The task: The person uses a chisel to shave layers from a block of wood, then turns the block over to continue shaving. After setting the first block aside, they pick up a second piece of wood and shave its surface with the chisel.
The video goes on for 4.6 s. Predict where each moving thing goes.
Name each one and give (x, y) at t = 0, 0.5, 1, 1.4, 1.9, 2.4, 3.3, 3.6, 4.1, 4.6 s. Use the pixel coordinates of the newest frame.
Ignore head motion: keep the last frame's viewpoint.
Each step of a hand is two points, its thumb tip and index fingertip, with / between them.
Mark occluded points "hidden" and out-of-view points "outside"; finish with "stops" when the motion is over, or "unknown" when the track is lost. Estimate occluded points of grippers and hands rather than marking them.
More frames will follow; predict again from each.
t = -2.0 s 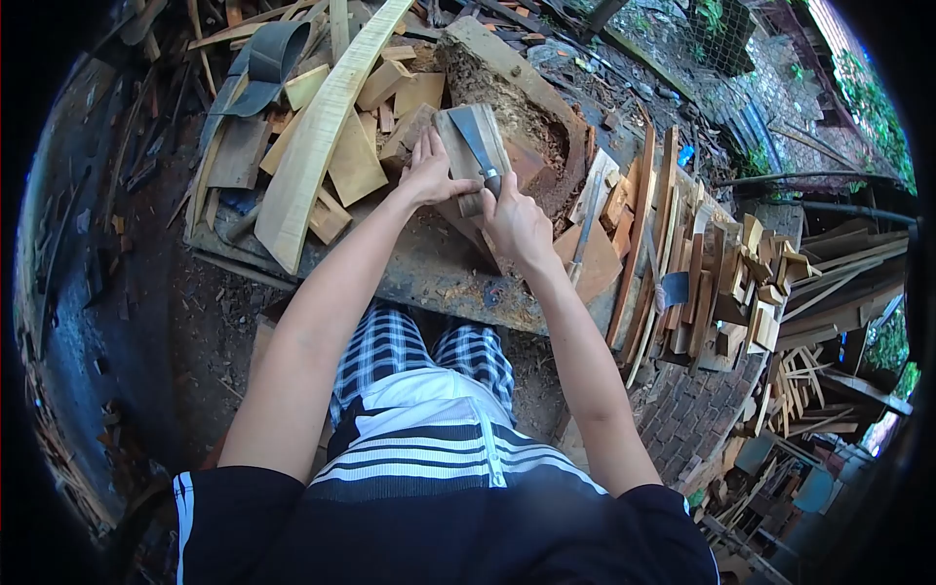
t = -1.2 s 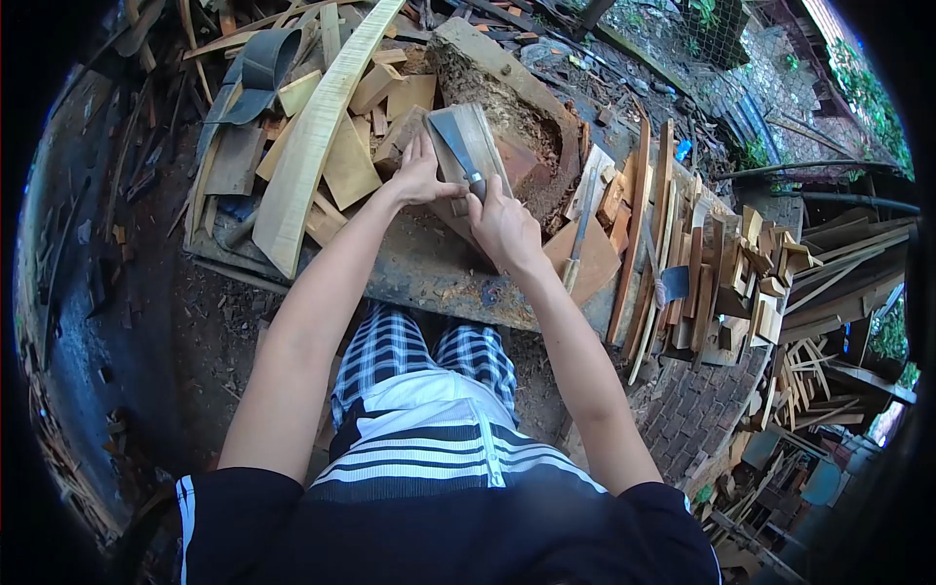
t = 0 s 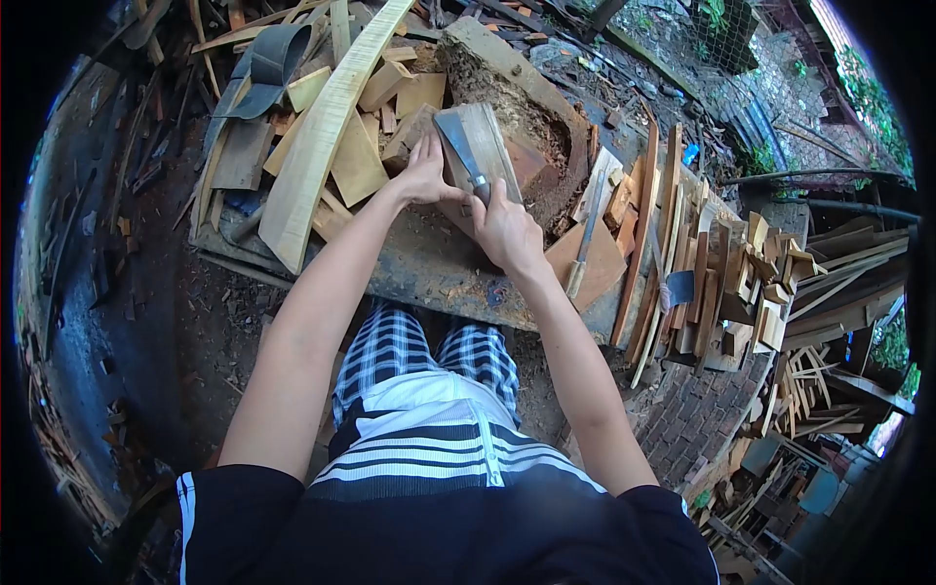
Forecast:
wide-bladed chisel with wooden handle: (471, 167) (476, 190) (471, 177) (469, 175) (475, 166) (489, 179) (490, 163) (487, 176) (482, 162) (485, 183)

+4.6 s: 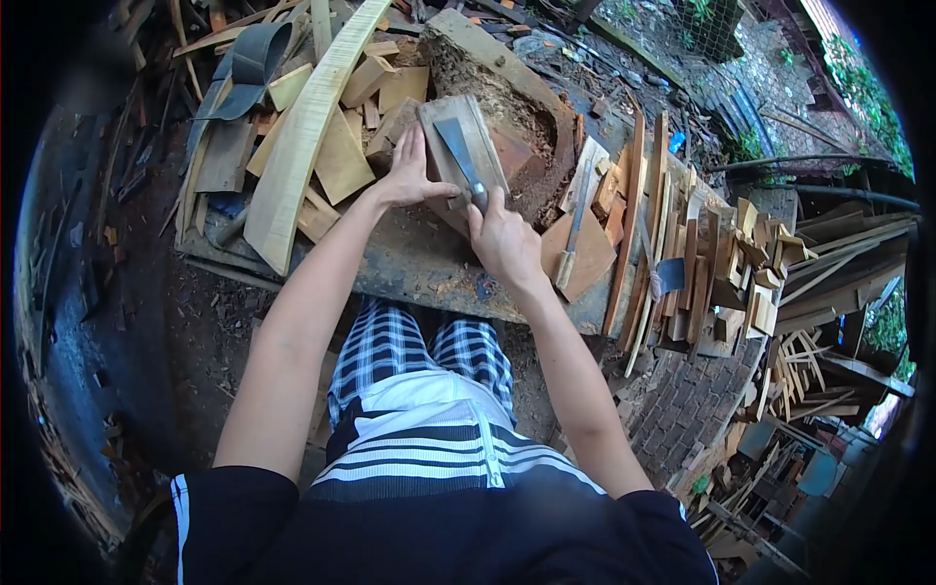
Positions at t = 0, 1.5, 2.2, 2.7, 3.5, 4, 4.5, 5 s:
wide-bladed chisel with wooden handle: (471, 175) (453, 155) (490, 192) (502, 179) (517, 211) (516, 213) (524, 242) (518, 210)
right hand: (474, 210)/(497, 205) (456, 189)/(481, 184) (493, 225)/(514, 220) (505, 211)/(522, 207) (518, 247)/(537, 246) (517, 248)/(534, 245) (524, 271)/(542, 266) (518, 243)/(534, 239)

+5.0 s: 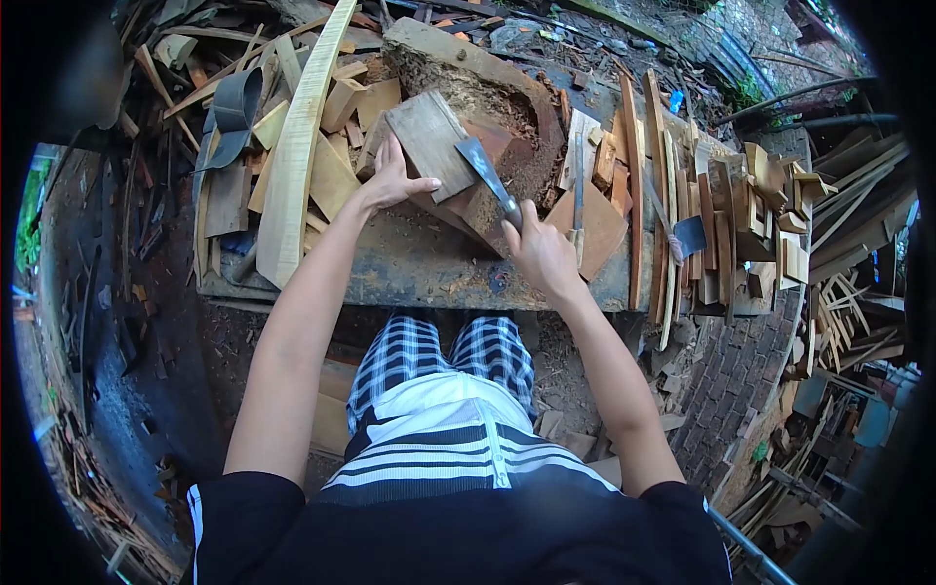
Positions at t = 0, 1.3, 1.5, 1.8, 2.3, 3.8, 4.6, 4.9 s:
wide-bladed chisel with wooden handle: (502, 195) (480, 158) (468, 141) (459, 134) (450, 117) (450, 126) (458, 135) (468, 162)
right hand: (507, 228)/(525, 220) (485, 185)/(505, 178) (477, 173)/(498, 166) (471, 167)/(491, 159) (459, 144)/(480, 137) (455, 157)/(480, 153) (462, 168)/(486, 163) (469, 187)/(494, 181)

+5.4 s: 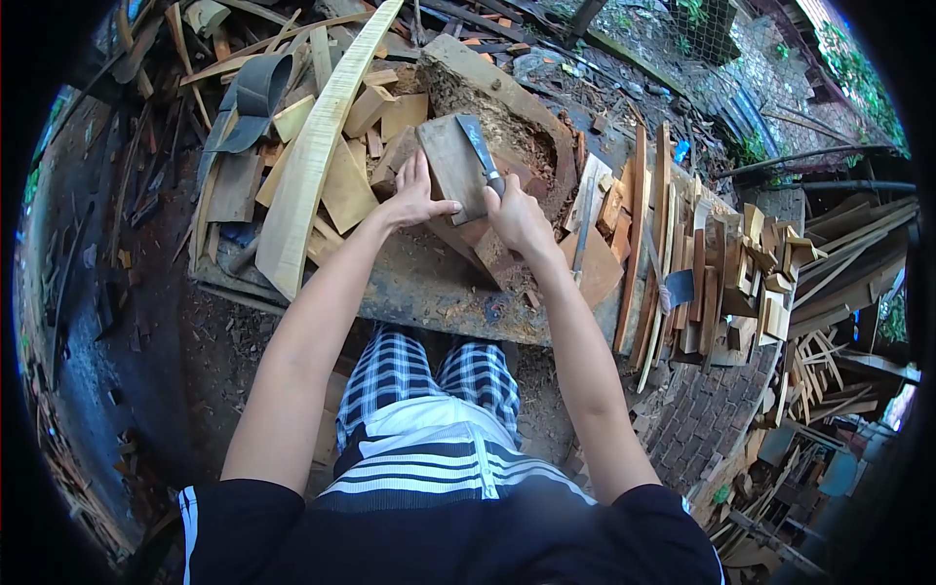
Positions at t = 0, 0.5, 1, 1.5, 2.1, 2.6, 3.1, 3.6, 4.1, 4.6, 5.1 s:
wide-bladed chisel with wooden handle: (487, 164) (489, 166) (488, 181) (472, 172) (465, 175) (464, 187) (493, 147) (527, 218) (520, 214) (518, 212) (519, 207)
right hand: (488, 195)/(508, 195) (489, 195)/(509, 198) (488, 202)/(508, 203) (476, 202)/(501, 198) (468, 207)/(493, 203) (465, 214)/(490, 204) (495, 169)/(504, 181) (526, 247)/(530, 255) (524, 249)/(540, 246) (528, 255)/(544, 238) (530, 249)/(544, 237)

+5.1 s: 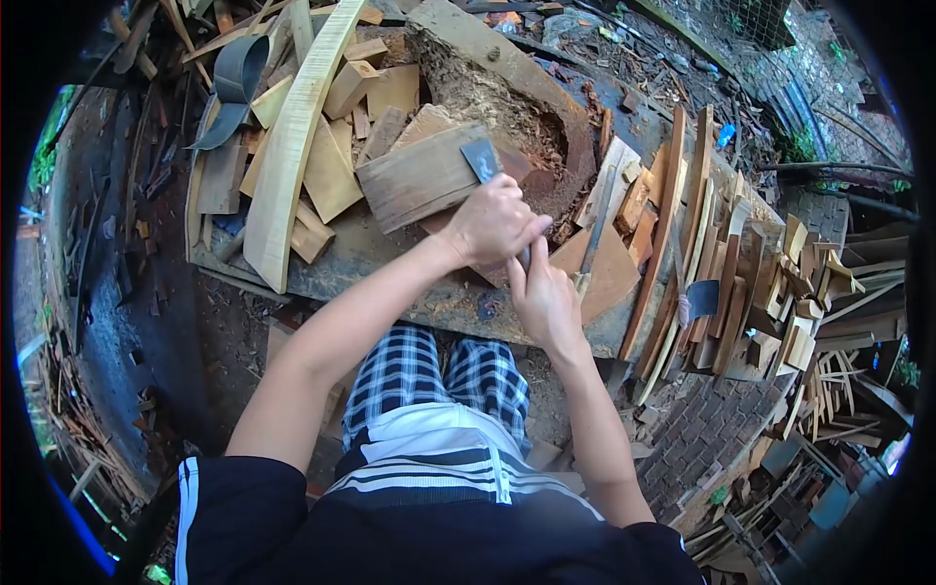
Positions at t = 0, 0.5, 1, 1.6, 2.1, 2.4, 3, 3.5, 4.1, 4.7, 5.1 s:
wide-bladed chisel with wooden handle: (505, 212) (511, 232) (499, 204) (503, 203) (508, 226) (504, 220) (502, 215) (511, 224) (512, 222) (512, 218) (503, 216)
left hand: (542, 231)/(522, 233) (434, 150)/(430, 131) stops

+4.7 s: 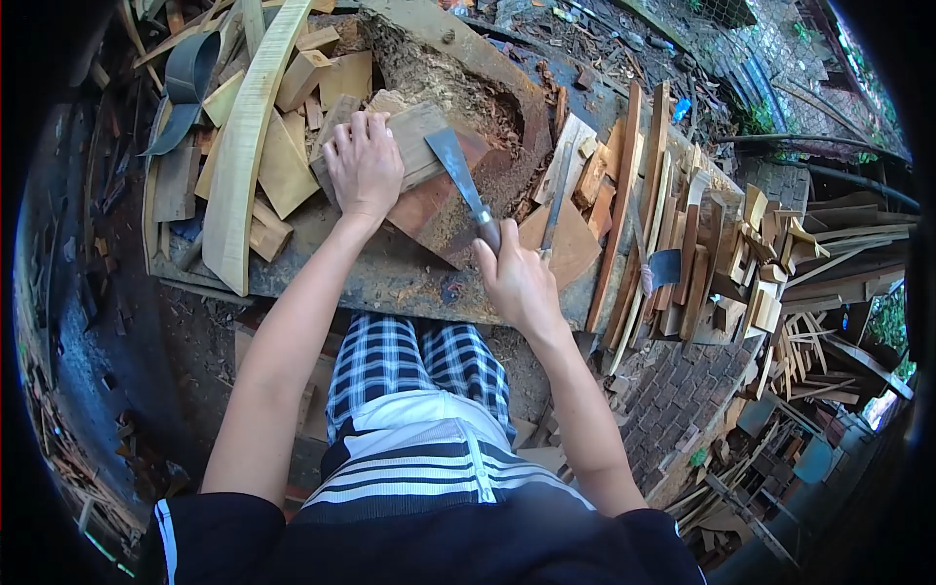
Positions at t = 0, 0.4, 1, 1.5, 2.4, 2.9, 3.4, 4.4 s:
wide-bladed chisel with wooden handle: (472, 199) (463, 197) (457, 201) (441, 178) (439, 157) (449, 203) (454, 186) (461, 193)
right hand: (479, 241)/(501, 237) (469, 241)/(492, 237) (459, 238)/(482, 235) (440, 222)/(464, 222) (438, 204)/(462, 205) (448, 244)/(472, 245) (456, 231)/(481, 231) (461, 242)/(484, 241)

